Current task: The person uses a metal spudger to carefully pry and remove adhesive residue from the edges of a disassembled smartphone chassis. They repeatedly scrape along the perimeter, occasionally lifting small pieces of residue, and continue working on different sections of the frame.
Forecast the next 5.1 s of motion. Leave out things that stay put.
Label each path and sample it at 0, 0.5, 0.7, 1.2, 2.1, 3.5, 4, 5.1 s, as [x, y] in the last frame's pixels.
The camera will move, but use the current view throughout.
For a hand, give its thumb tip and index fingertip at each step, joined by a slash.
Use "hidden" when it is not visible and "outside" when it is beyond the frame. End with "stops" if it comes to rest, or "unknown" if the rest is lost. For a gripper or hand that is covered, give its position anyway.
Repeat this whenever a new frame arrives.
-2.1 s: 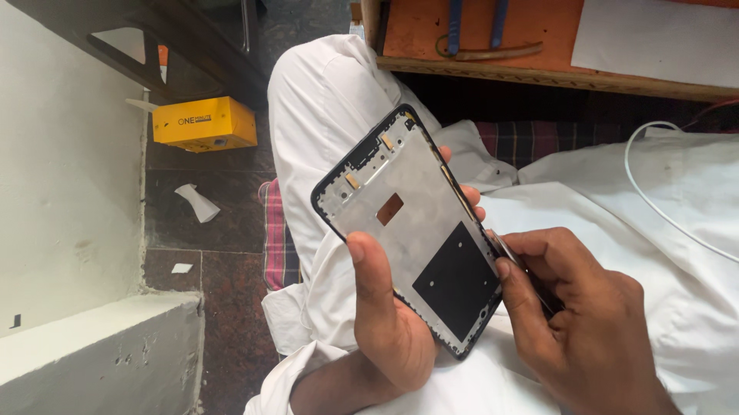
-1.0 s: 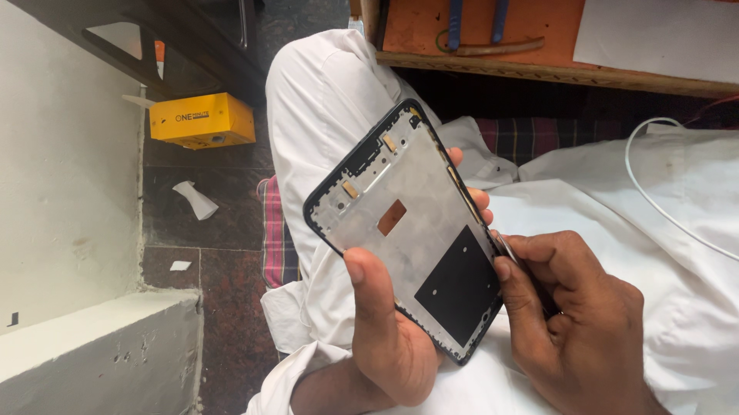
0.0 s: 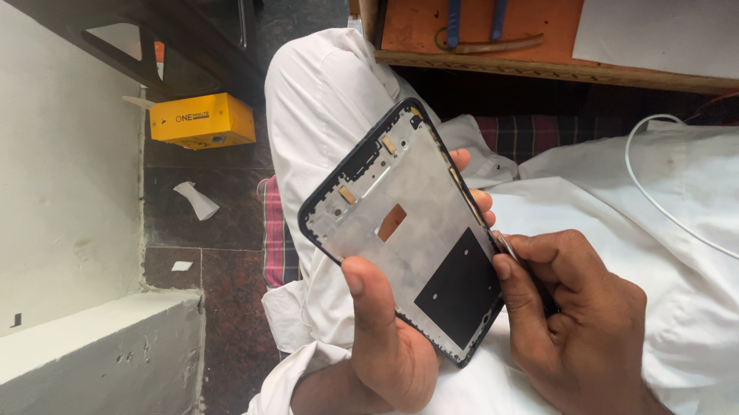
black and silver smartphone chassis: [416, 237] [416, 238] [417, 237] [428, 226] [427, 223] [434, 229] [445, 234] [448, 232]
thin tweezer-like metal spudger: [527, 274] [527, 272] [528, 271] [547, 266] [531, 244] [529, 251] [523, 241] [539, 259]
left hand: [340, 264]/[422, 161] [339, 266]/[428, 162] [344, 268]/[430, 167] [351, 226]/[449, 159] [356, 213]/[447, 157] [363, 217]/[459, 163] [378, 214]/[474, 173] [385, 200]/[483, 170]
right hand: [501, 259]/[509, 250] [500, 257]/[510, 253] [499, 256]/[509, 250] [516, 262]/[522, 234] [515, 254]/[509, 215] [526, 255]/[517, 231] [537, 250]/[529, 230] [537, 261]/[545, 230]

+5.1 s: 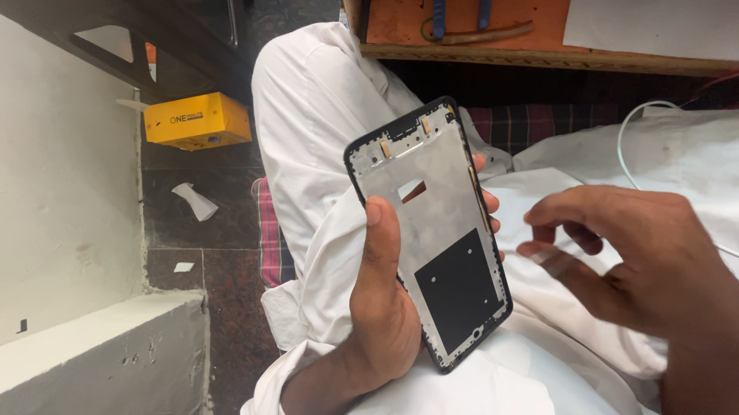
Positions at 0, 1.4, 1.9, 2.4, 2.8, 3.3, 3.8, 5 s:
thin tweezer-like metal spudger: [531, 254] [507, 236] [508, 232] [528, 239] [540, 248] [545, 253] [541, 251] [519, 244]
left hand: [364, 201]/[469, 165] [361, 210]/[446, 160] [362, 208]/[452, 161] [362, 207]/[451, 158] [396, 243]/[451, 170] [414, 260]/[449, 168] [411, 260]/[448, 170] [381, 219]/[475, 178]
right hand: [529, 256]/[537, 224] [506, 242]/[514, 226] [515, 242]/[512, 224] [510, 240]/[521, 220] [509, 239]/[521, 219] [506, 240]/[524, 222] [508, 238]/[519, 226] [530, 249]/[524, 233]

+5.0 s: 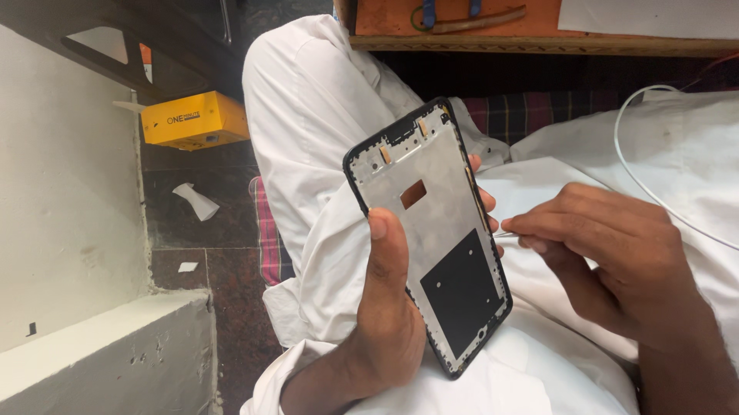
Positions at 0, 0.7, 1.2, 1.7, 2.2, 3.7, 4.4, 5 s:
black and silver smartphone chassis: [434, 233] [443, 234] [442, 235] [445, 233] [445, 233] [454, 239] [449, 249] [447, 241]
thin tweezer-like metal spudger: [515, 235] [543, 240] [547, 239] [531, 238] [518, 239] [518, 242] [513, 248] [516, 242]
left hand: [367, 215]/[467, 170] [379, 201]/[475, 169] [378, 199]/[477, 170] [383, 195]/[481, 171] [383, 197]/[481, 173] [402, 197]/[494, 178] [393, 203]/[490, 185] [389, 189]/[485, 182]
right hand: [526, 240]/[519, 224] [522, 243]/[525, 225] [525, 246]/[524, 226] [526, 245]/[522, 226] [527, 247]/[522, 225] [529, 249]/[533, 231] [529, 256]/[529, 237] [519, 252]/[523, 233]

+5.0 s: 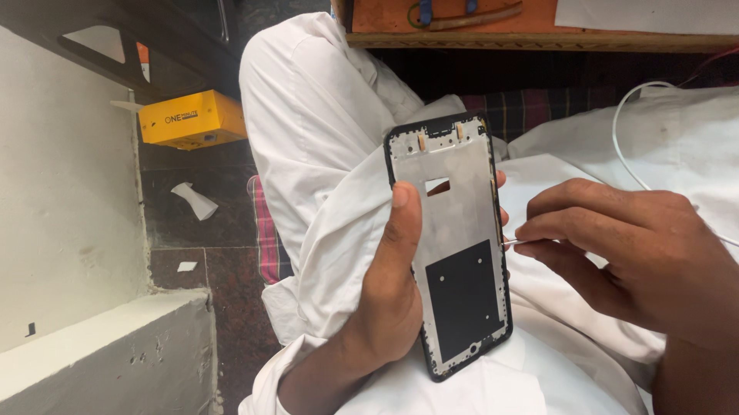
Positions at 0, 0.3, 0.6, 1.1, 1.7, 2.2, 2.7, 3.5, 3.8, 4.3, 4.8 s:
black and silver smartphone chassis: [450, 242] [447, 242] [450, 242] [452, 242] [456, 243] [457, 245] [459, 246] [469, 254] [471, 256] [473, 259] [474, 265]
thin tweezer-like metal spudger: [520, 242] [515, 240] [518, 242] [517, 240] [519, 238] [517, 241] [521, 241] [553, 252] [595, 241] [552, 251] [544, 261]
left hand: [391, 190]/[489, 182] [386, 175]/[486, 179] [392, 171]/[490, 184] [395, 169]/[496, 183] [397, 169]/[497, 181] [399, 171]/[496, 188] [401, 171]/[503, 183] [408, 170]/[504, 211] [405, 173]/[501, 208] [409, 175]/[511, 221] [414, 186]/[515, 208]
right hand: [523, 252]/[526, 233] [525, 253]/[522, 237] [531, 252]/[527, 237] [531, 249]/[524, 235] [532, 248]/[524, 230] [532, 251]/[527, 236] [536, 251]/[529, 234] [567, 262]/[548, 250] [579, 259]/[568, 232] [566, 263]/[552, 242] [566, 280]/[547, 257]

